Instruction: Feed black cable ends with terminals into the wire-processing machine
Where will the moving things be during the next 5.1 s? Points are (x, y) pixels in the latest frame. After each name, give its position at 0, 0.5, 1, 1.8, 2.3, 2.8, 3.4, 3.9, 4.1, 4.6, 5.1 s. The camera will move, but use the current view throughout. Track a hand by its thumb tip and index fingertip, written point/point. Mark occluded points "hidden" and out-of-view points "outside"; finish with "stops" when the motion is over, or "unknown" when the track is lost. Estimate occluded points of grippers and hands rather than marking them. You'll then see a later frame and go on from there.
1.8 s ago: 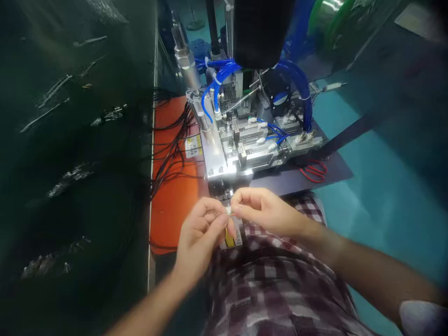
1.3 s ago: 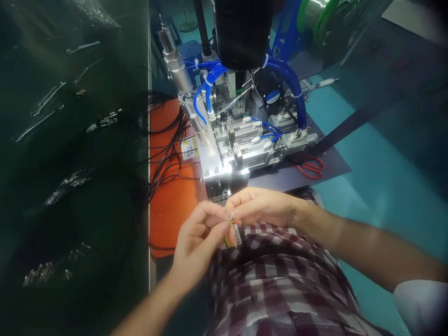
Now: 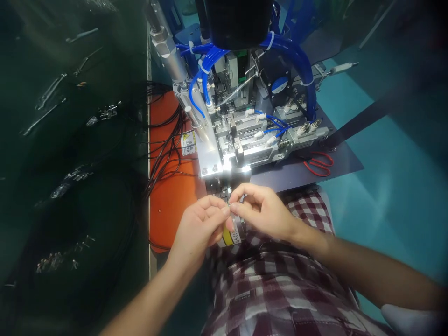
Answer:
black cable with colored wire ends: (229, 207) (228, 199) (228, 197) (228, 201) (228, 201) (230, 205) (231, 208) (232, 205) (231, 205) (230, 206) (233, 210)
left hand: (232, 207)/(225, 213) (231, 202)/(226, 208) (226, 198)/(223, 205) (227, 200)/(226, 205) (224, 200)/(223, 208) (228, 204)/(227, 211) (230, 204)/(228, 212) (232, 203)/(230, 212) (234, 205)/(229, 212) (230, 205)/(229, 213) (234, 207)/(229, 214)
right hand: (230, 207)/(233, 209) (229, 198)/(233, 203) (232, 190)/(237, 197) (228, 199)/(234, 205) (240, 189)/(244, 196) (236, 203)/(237, 209) (231, 210)/(234, 216) (234, 206)/(236, 207) (230, 207)/(234, 209) (230, 206)/(234, 211) (238, 212)/(241, 218)

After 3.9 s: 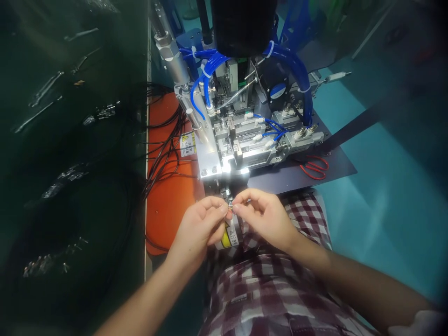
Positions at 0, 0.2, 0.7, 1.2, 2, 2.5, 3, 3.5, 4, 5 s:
black cable with colored wire ends: (230, 206) (229, 207) (229, 207) (231, 211) (236, 213) (241, 218) (238, 218) (232, 212) (240, 221) (227, 200)
left hand: (231, 205)/(229, 214) (232, 207)/(228, 213) (228, 206)/(227, 214) (232, 209)/(227, 215) (235, 215)/(232, 216) (238, 222)/(232, 224) (234, 219)/(226, 219) (230, 215)/(225, 208) (239, 224)/(232, 211) (226, 198)/(222, 208)
right hand: (233, 207)/(234, 208) (228, 209)/(232, 211) (229, 208)/(232, 212) (237, 214)/(239, 219) (237, 210)/(240, 215) (240, 216)/(243, 217) (240, 216)/(241, 218) (235, 213)/(243, 222) (246, 216)/(243, 224) (228, 203)/(227, 200)

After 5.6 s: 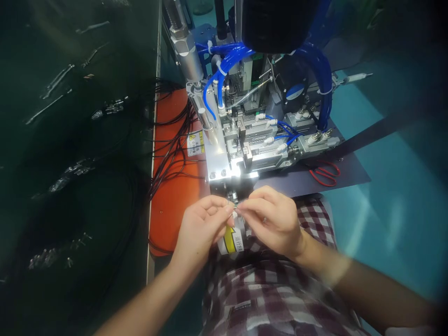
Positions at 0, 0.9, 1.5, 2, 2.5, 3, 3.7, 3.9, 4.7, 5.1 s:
black cable with colored wire ends: (235, 207) (236, 206) (236, 197) stops
left hand: (234, 204)/(231, 211) (236, 206)/(231, 211) (230, 201)/(233, 199) (225, 202)/(233, 197) (223, 202)/(233, 197) (222, 203)/(233, 196) (223, 203)/(233, 198) (223, 204)/(232, 202) (223, 203)/(233, 197) (224, 203)/(233, 196)
right hand: (243, 209)/(239, 213) (235, 208)/(241, 214) (238, 197)/(242, 203) (237, 195)/(240, 201) (236, 194)/(240, 200) (237, 193)/(241, 199) (238, 193)/(241, 200) (239, 192)/(242, 200) (240, 194)/(242, 197) (240, 193)/(239, 197)

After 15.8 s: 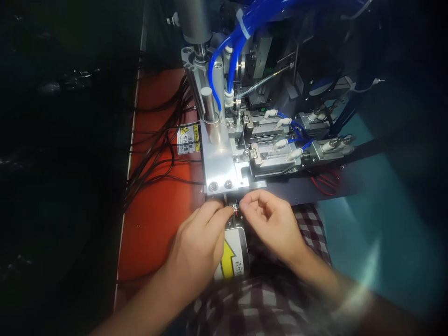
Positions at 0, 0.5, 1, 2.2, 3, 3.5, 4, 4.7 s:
right hand: (240, 206)/(242, 208) (239, 207)/(243, 213) (240, 208)/(243, 214) (244, 209)/(245, 216) (239, 205)/(246, 216) (241, 206)/(244, 212) (239, 205)/(249, 217) (239, 204)/(242, 212)

